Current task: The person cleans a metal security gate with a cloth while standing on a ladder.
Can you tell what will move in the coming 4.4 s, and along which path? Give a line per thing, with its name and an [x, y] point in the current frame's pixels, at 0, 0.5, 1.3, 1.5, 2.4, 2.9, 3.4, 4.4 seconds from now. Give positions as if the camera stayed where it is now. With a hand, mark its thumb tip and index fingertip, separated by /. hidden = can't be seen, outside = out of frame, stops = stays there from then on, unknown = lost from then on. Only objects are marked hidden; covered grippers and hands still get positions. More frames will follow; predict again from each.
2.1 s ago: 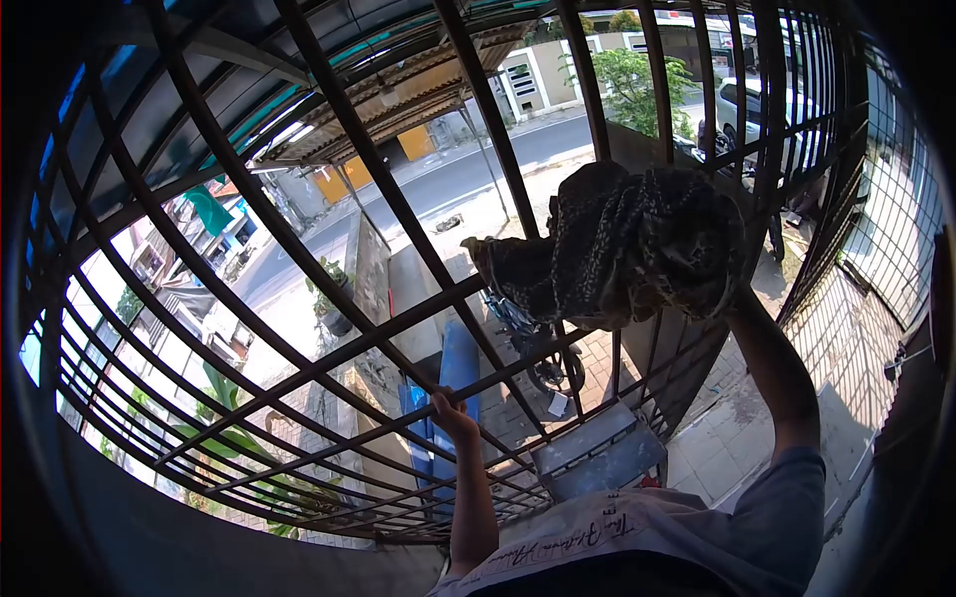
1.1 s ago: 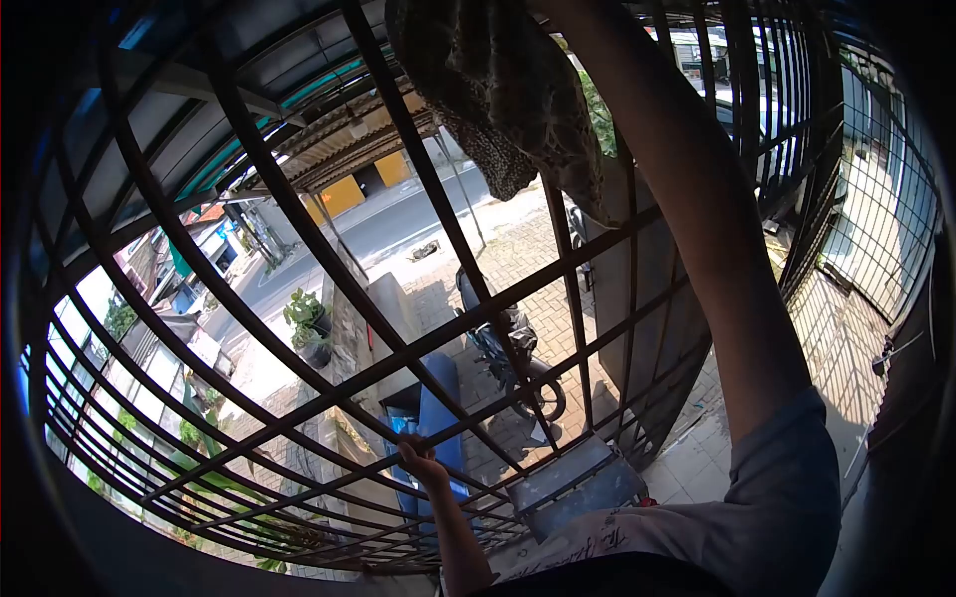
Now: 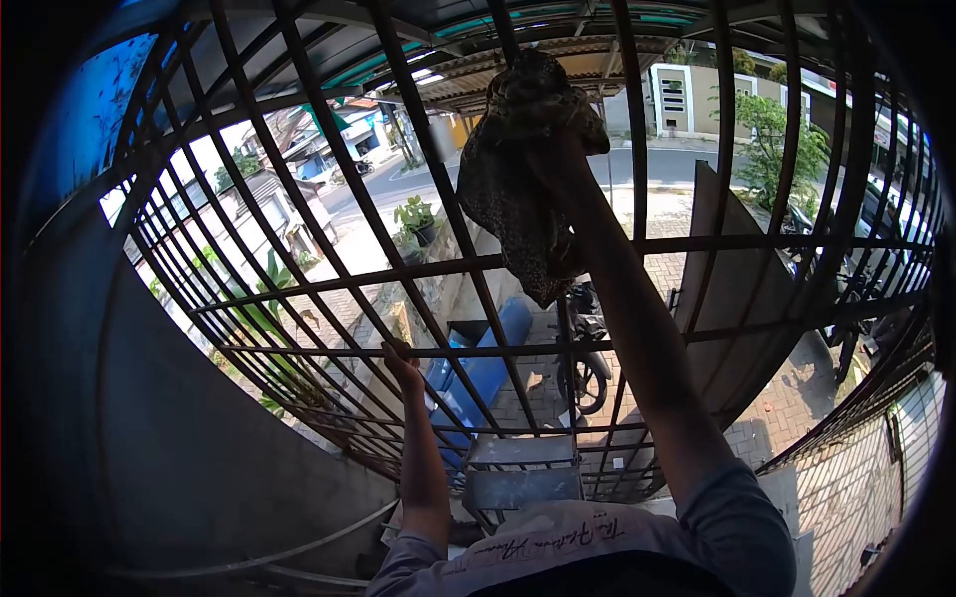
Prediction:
dark patterned cloth: [515, 164] [515, 172] [561, 158] [591, 137] [646, 244] [630, 244] [632, 213] [608, 240]
left hand: [380, 343]/[402, 353] [381, 342]/[400, 352] [386, 341]/[405, 352] [387, 341]/[406, 354] [406, 450]/[407, 445] [408, 450]/[415, 463] [310, 409]/[322, 398] [152, 471]/[160, 417]
right hand: [508, 126]/[511, 104] [514, 127]/[513, 114] [573, 69]/[575, 46] [624, 33]/[631, 7] [640, 249]/[646, 222] [626, 245]/[630, 223] [602, 244]/[604, 222] [592, 243]/[591, 221]

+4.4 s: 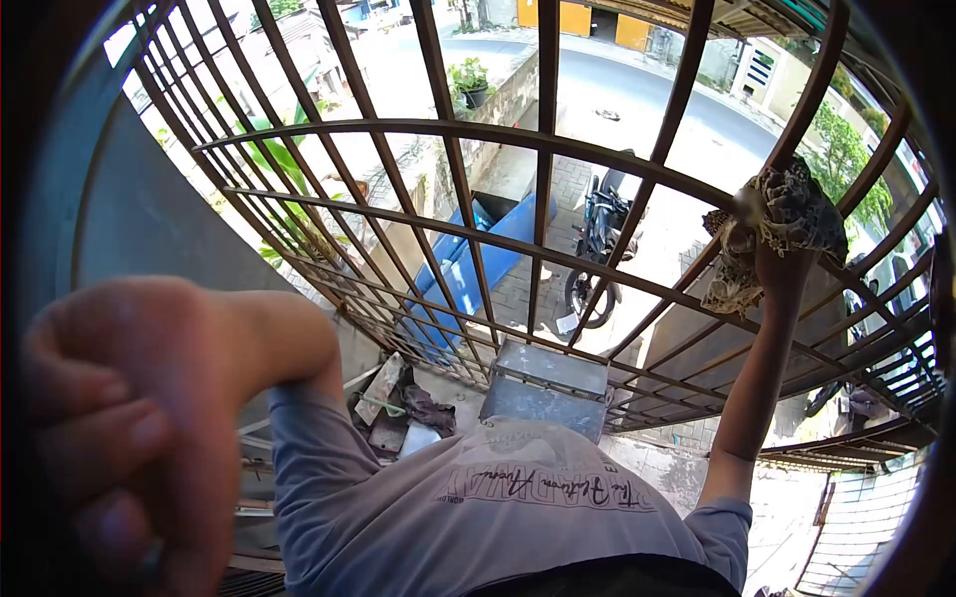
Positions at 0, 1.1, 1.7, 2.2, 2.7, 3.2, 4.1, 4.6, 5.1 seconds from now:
dark patterned cloth: [777, 224] [774, 224] [774, 219] [775, 219] [818, 229] [879, 97] hidden [839, 227] hidden
right hand: [759, 215]/[768, 194] [744, 216]/[773, 180] [754, 203]/[784, 167] [753, 201]/[783, 170] [787, 223]/[819, 198] [874, 121]/[884, 97] unknown

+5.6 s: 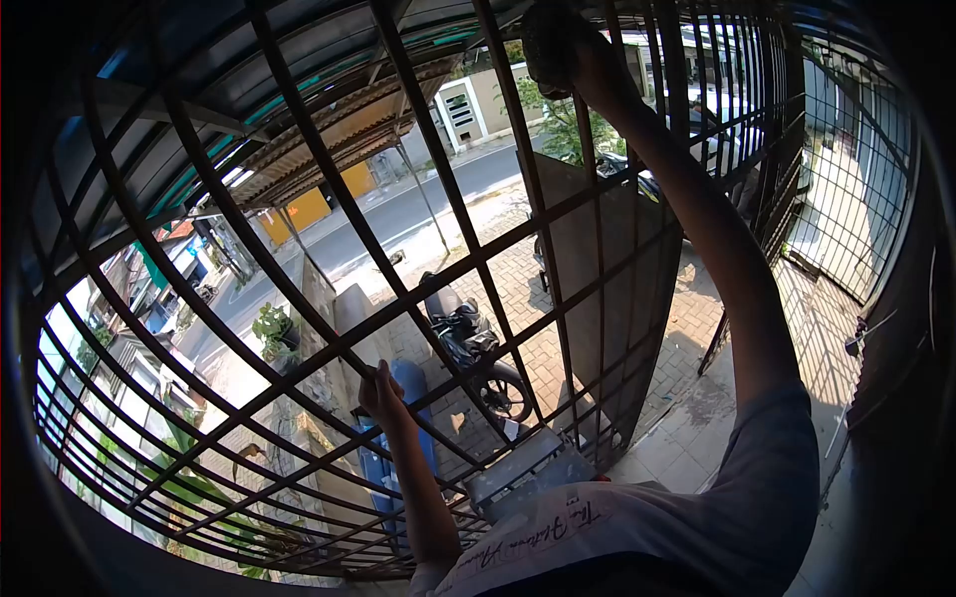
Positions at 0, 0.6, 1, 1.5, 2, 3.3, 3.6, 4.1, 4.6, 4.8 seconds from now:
dark patterned cloth: [550, 48] [585, 156] [641, 75] [576, 2] [609, 77] hidden [660, 78] [703, 123] [757, 395] [650, 470]
right hand: [558, 54]/[555, 32] [600, 172]/[589, 148] [657, 51]/[648, 34] outside [597, 12]/[598, 0] outside [642, 45]/[647, 21] [707, 107]/[707, 93] [747, 406]/[754, 414] [677, 459]/[673, 461]

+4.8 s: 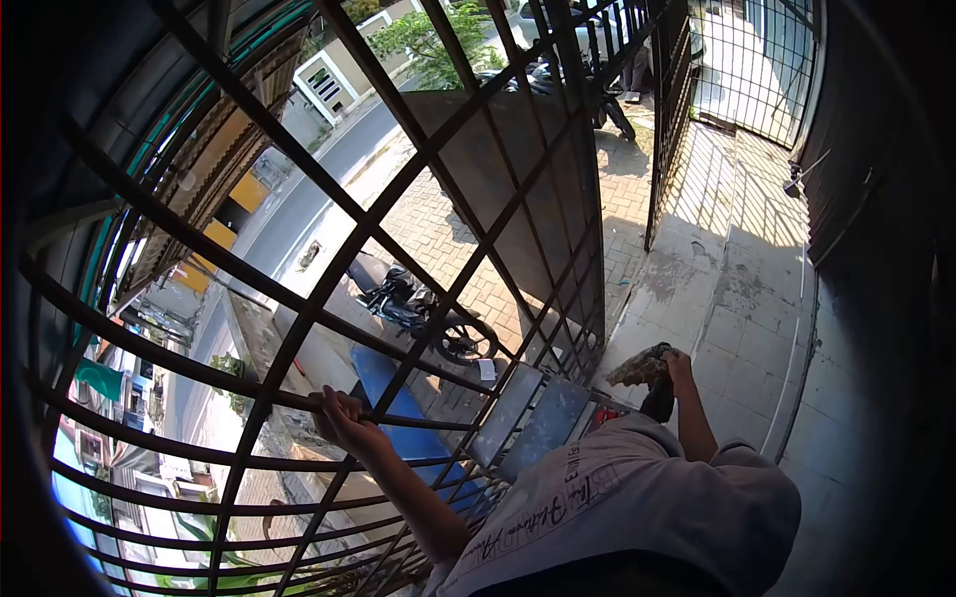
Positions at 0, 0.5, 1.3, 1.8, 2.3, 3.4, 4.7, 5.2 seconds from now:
dark patterned cloth: [642, 367] [577, 120] [552, 110] [561, 121] [565, 138] [539, 140] [541, 155] [550, 158]
left hand: [325, 388]/[338, 410] [322, 391]/[339, 410] [312, 394]/[335, 407] [313, 394]/[335, 407] [313, 390]/[335, 407] [324, 384]/[341, 398] [324, 390]/[329, 403] [423, 594]/[414, 549]
right hand: [665, 348]/[662, 351] [585, 89]/[586, 79] [543, 80]/[551, 65] [560, 105]/[564, 84] [539, 99]/[539, 81] [511, 91]/[518, 75] [526, 133]/[535, 106] [529, 122]/[545, 108]

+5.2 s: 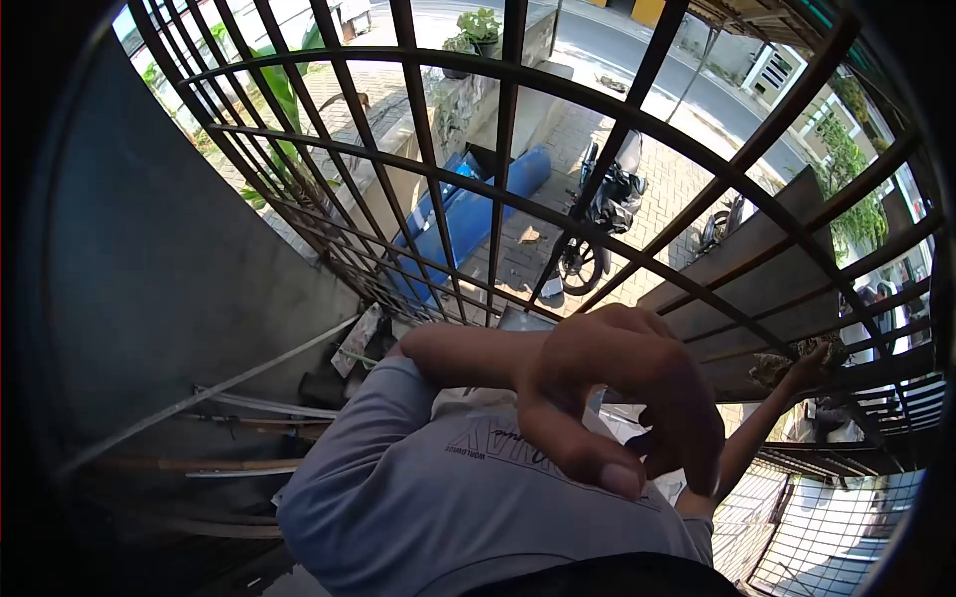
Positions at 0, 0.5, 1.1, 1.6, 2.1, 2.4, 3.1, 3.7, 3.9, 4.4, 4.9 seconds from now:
left hand: [634, 486]/[689, 451] [621, 565]/[683, 582] [631, 556]/[693, 553] [643, 573]/[692, 578] [625, 574]/[662, 577] outside [651, 590]/[694, 561] [418, 462]/[470, 425] [437, 410]/[463, 395] [463, 382]/[468, 382] [541, 413]/[555, 390]

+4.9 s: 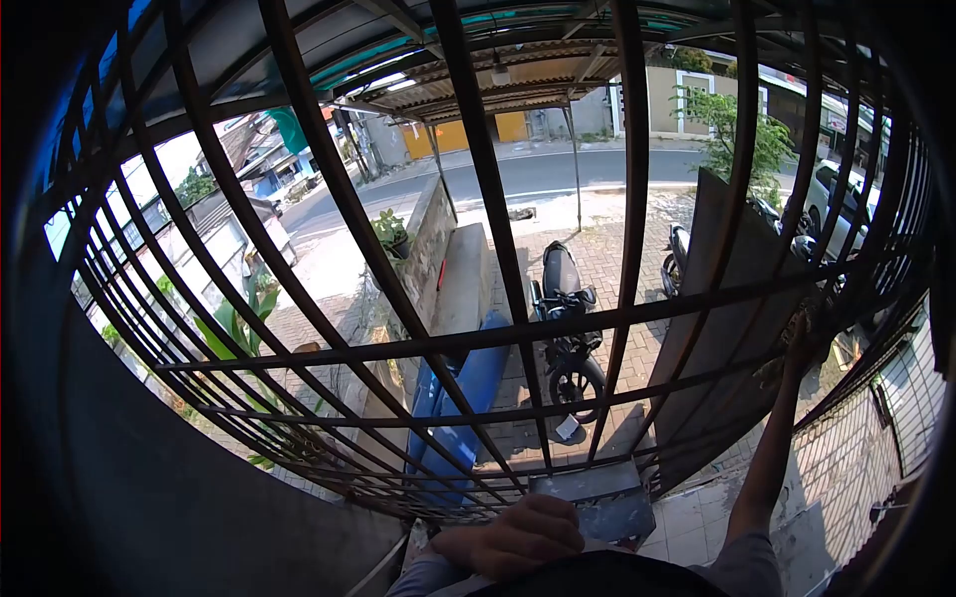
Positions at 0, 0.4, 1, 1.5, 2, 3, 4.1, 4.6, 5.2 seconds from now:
dark patterned cloth: [796, 337] [794, 331] [785, 314] [777, 320] [769, 330] [778, 331] [757, 362] [727, 361] [708, 372]
left hand: [548, 585]/[560, 561] [453, 368]/[403, 352] [430, 351]/[455, 376] [433, 354]/[457, 384] [431, 354]/[454, 386] [434, 354]/[455, 381] stops
right hand: [802, 311]/[830, 309] [802, 309]/[821, 297] [773, 311]/[790, 295] [794, 294]/[794, 282] [777, 313]/[785, 293] [783, 311]/[787, 303] [747, 354]/[757, 335] [728, 358]/[730, 326] [678, 401]/[692, 364]

